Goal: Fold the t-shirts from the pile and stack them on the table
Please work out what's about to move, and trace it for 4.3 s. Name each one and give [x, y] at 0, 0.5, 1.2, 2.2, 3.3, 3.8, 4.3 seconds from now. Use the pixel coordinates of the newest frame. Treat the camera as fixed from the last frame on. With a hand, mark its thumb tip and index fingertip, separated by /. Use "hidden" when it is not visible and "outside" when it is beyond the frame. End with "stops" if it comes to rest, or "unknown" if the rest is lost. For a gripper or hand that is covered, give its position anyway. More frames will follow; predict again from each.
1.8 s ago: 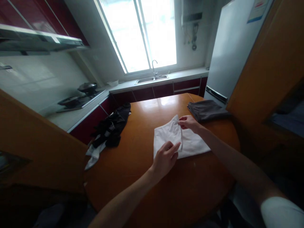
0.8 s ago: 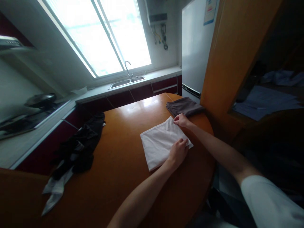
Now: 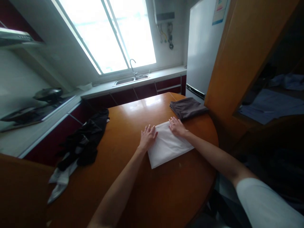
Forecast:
left hand: [157, 132]/[155, 126] [166, 153]/[168, 147] [164, 158]/[167, 158] [162, 137]/[160, 129] [156, 166]/[159, 161] [152, 172]/[160, 158] [162, 147]/[159, 137]
right hand: [169, 125]/[168, 119] [185, 133]/[182, 132] [195, 142]/[193, 145] [167, 129]/[168, 122] [167, 128]/[170, 121] unknown

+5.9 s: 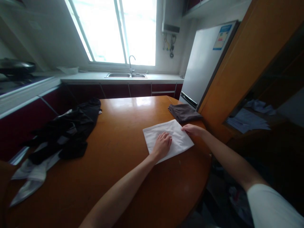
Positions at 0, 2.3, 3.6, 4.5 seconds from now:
white t-shirt: [170, 138] [187, 109] [182, 114] [183, 114]
left hand: [172, 139]/[173, 139] [178, 108]/[174, 102] unknown
right hand: [179, 130]/[183, 132] [196, 98]/[193, 97] [186, 104]/[186, 102] [186, 103]/[187, 101]

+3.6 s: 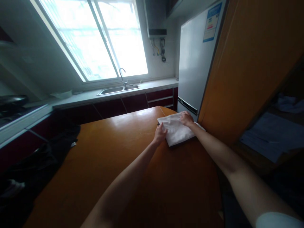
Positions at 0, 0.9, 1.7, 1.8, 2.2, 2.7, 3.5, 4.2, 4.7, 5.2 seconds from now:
black Nike t-shirt: [21, 174] [21, 174] [21, 174] [21, 174] [21, 174] [21, 174] [21, 174] [21, 174] [21, 174] [25, 186]
right hand: [181, 116]/[182, 112] [181, 115]/[183, 111] [152, 149]/[153, 140] [142, 157]/[144, 147] [123, 173]/[129, 160] [126, 174]/[130, 162] [127, 174]/[131, 162] unknown

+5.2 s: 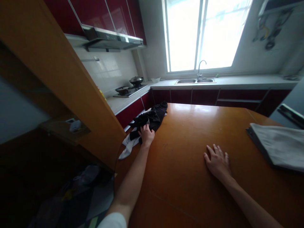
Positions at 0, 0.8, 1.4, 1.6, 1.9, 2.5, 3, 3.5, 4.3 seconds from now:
black Nike t-shirt: [146, 123] [171, 127] [177, 128] [185, 133] [189, 136] [197, 138] [197, 140] [198, 143] [199, 154]
left hand: [152, 130]/[149, 124] [188, 147]/[191, 144] [179, 139]/[181, 139] [192, 151]/[197, 149] [177, 137]/[180, 132] [180, 138]/[182, 135] [182, 138]/[182, 134] [186, 147]/[188, 146] [176, 172]/[188, 169]

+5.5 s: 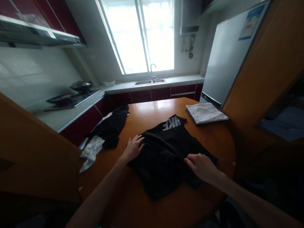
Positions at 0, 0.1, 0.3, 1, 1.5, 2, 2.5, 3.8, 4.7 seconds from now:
black Nike t-shirt: [166, 155] [166, 155] [169, 155] [167, 163] [167, 167] [166, 160] [168, 150] [161, 142] [163, 145]
left hand: [144, 144]/[146, 138] [147, 146]/[148, 139] [155, 162]/[156, 149] [127, 169]/[133, 158] [132, 139]/[132, 139] [145, 131]/[145, 129] [138, 114]/[137, 109] [148, 127]/[150, 122] [131, 157]/[126, 147]
right hand: [186, 158]/[188, 164] [186, 153]/[186, 156] [189, 149]/[186, 141] [203, 145]/[199, 140] [185, 124]/[185, 125] [182, 120]/[181, 118] [176, 106]/[175, 101] [168, 119]/[166, 115] [190, 149]/[189, 140]

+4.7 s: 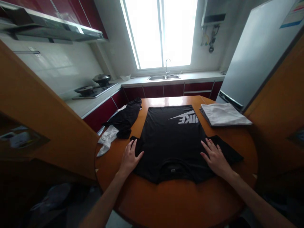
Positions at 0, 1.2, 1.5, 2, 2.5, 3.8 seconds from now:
left hand: [141, 149]/[137, 139] [119, 154]/[115, 149] stops
right hand: [202, 151]/[201, 141] [191, 144]/[189, 136] [146, 155]/[143, 145] [141, 153]/[138, 145] [141, 153]/[140, 144] [144, 144]/[141, 140]

